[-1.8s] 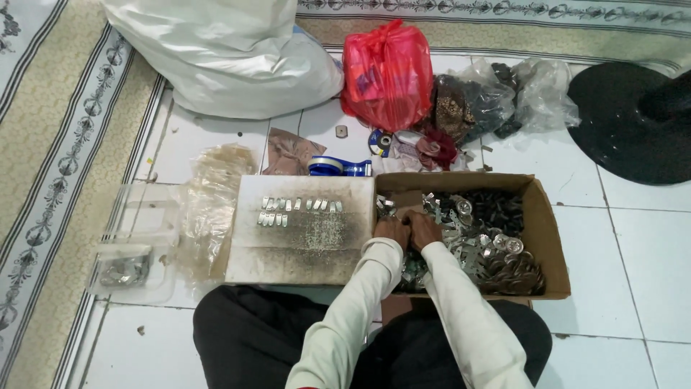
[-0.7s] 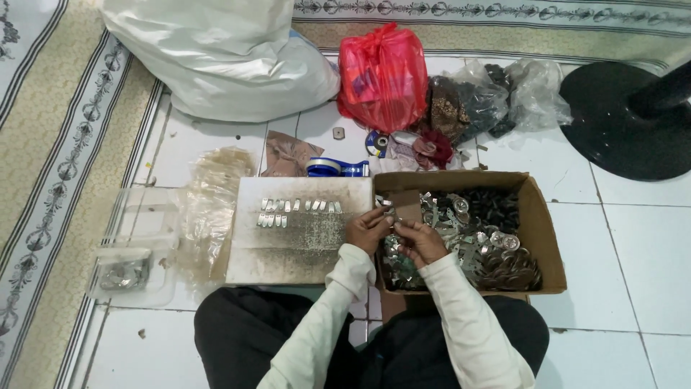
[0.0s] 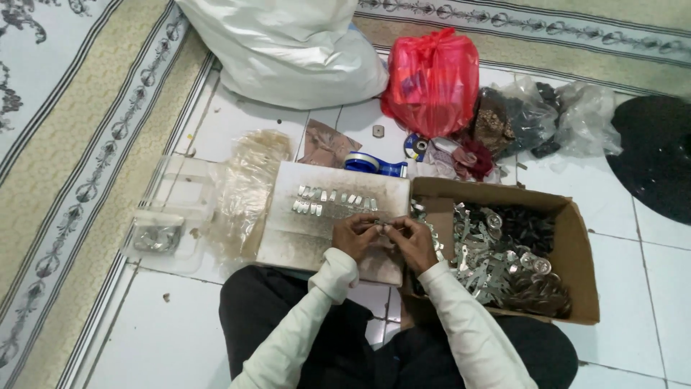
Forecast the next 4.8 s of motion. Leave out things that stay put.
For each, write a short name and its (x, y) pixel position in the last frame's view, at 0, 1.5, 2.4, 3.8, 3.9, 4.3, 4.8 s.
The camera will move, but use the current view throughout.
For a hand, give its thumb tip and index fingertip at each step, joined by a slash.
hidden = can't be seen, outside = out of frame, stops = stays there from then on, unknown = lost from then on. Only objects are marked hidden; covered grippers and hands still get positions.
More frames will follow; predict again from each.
small silver metal clip: (379, 224) hidden (329, 207) stops
small silver metal clip: (383, 224) hidden (336, 208) stops
small silver metal clip: (388, 225) hidden (342, 210) stops
small silver metal clip: hidden hidden hidden hidden (426, 231) (429, 228) (444, 212)
left hand: (382, 228)/(378, 217) (351, 218)/(348, 212) (420, 223)/(419, 229) (431, 205)/(431, 200) (428, 203)/(430, 199) (430, 202)/(431, 198) (432, 208)/(432, 204)
right hand: (387, 229)/(390, 225) (368, 206)/(372, 201) (434, 223)/(432, 215) (437, 231)/(431, 217) (434, 232)/(429, 222) (429, 229)/(430, 225) (445, 210)/(447, 210)

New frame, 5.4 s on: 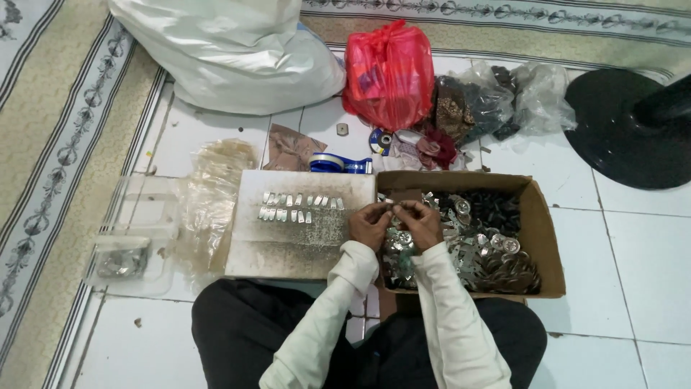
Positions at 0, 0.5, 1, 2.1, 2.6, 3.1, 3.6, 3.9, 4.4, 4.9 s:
small silver metal clip: (389, 209) (317, 220) (316, 218) (324, 219) (320, 221) stops
small silver metal clip: (395, 206) (330, 219) (325, 215) (330, 219) (327, 219) stops
small silver metal clip: hidden hidden hidden hidden hidden hidden hidden (403, 211) (394, 206) (337, 221)
small silver metal clip: hidden hidden hidden hidden hidden hidden hidden (411, 210) (416, 203) (343, 221)
left hand: (390, 215)/(387, 206) (314, 222)/(312, 218) (314, 223)/(309, 218) (321, 226)/(324, 219) (335, 224)/(339, 217) (393, 230)/(399, 215) (400, 216)/(400, 210) (400, 212)/(401, 208) (397, 212)/(398, 209) (333, 224)/(332, 222)
right hand: (393, 209)/(398, 207) (329, 220)/(331, 222) (325, 216)/(328, 215) (331, 228)/(330, 217) (388, 207)/(388, 199) (405, 230)/(403, 218) (411, 207)/(409, 206) (411, 209)/(413, 200) (417, 202)/(417, 195) (348, 222)/(345, 215)

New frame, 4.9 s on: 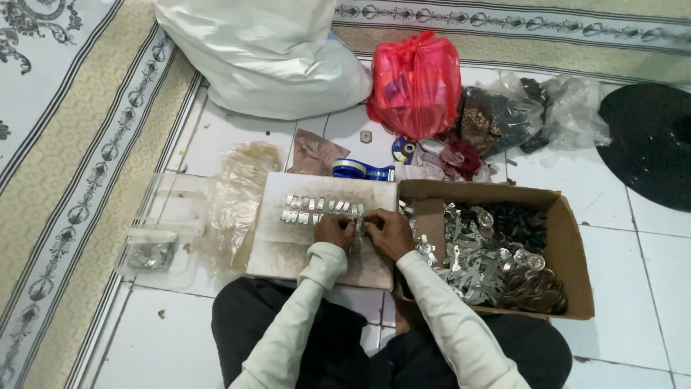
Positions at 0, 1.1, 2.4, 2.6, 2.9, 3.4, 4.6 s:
small silver metal clip: hidden hidden (427, 222) (426, 216) (430, 224) (428, 224) (293, 228)
small silver metal clip: hidden hidden (431, 231) (438, 227) (440, 221) (446, 222) (295, 230)
left hand: (353, 226)/(352, 225) (419, 244)/(415, 241) (428, 222)/(427, 217) (427, 219)/(425, 215) (432, 227)/(428, 222) (426, 222)/(426, 219) (292, 231)/(290, 227)
right hand: (369, 225)/(365, 218) (426, 234)/(420, 230) (430, 234)/(434, 225) (439, 232)/(440, 224) (439, 226)/(440, 219) (443, 221)/(442, 222) (295, 235)/(299, 228)

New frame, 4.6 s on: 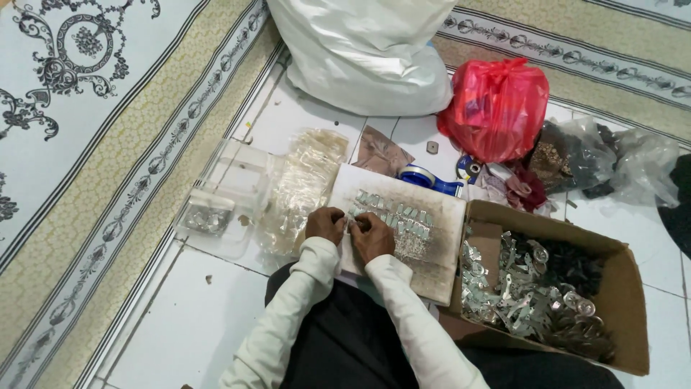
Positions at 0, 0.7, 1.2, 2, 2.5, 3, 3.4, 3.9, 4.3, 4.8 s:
small silver metal clip: (353, 220) (362, 220) (366, 227) stops
left hand: (345, 221)/(343, 216) (352, 231)/(349, 220) (358, 226)/(358, 221) (469, 253)/(469, 249) (460, 249)/(462, 249) (476, 242)/(474, 240) (483, 243)/(484, 242) (496, 243)/(497, 238) (496, 247)/(500, 235) (503, 247)/(498, 230)
right hand: (353, 226)/(357, 220) (359, 227)/(363, 217) (394, 236)/(393, 225) (474, 254)/(472, 243) (470, 251)/(470, 247) (490, 248)/(488, 246) (496, 250)/(496, 247) (506, 246)/(505, 244) (511, 242)/(512, 242) (507, 243)/(508, 240)

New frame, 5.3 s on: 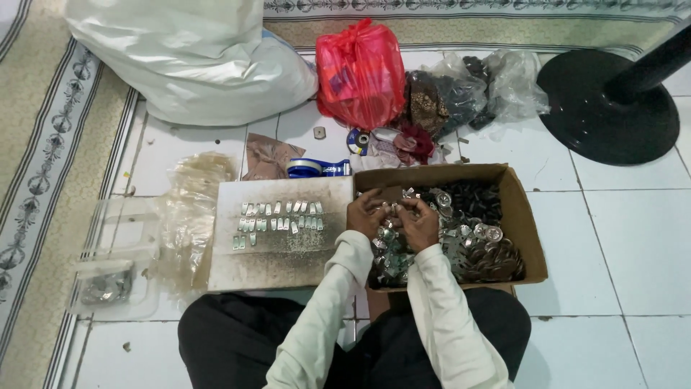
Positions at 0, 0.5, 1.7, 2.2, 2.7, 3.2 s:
small silver metal clip: (387, 209) (359, 221) (271, 239) (270, 241) stops
small silver metal clip: hidden (361, 221) (273, 239) stops
small silver metal clip: (395, 207) (364, 220) (281, 236) stops
left hand: (387, 208)/(378, 191) (359, 228)/(356, 222) (263, 242)/(262, 240) (263, 245)/(260, 243) (286, 240)/(283, 236) (389, 228)/(392, 227)
right hand: (400, 207)/(401, 202) (362, 223)/(365, 218) (274, 242)/(277, 240) (279, 238)/(282, 236) (309, 232)/(312, 227) (396, 217)/(394, 205)

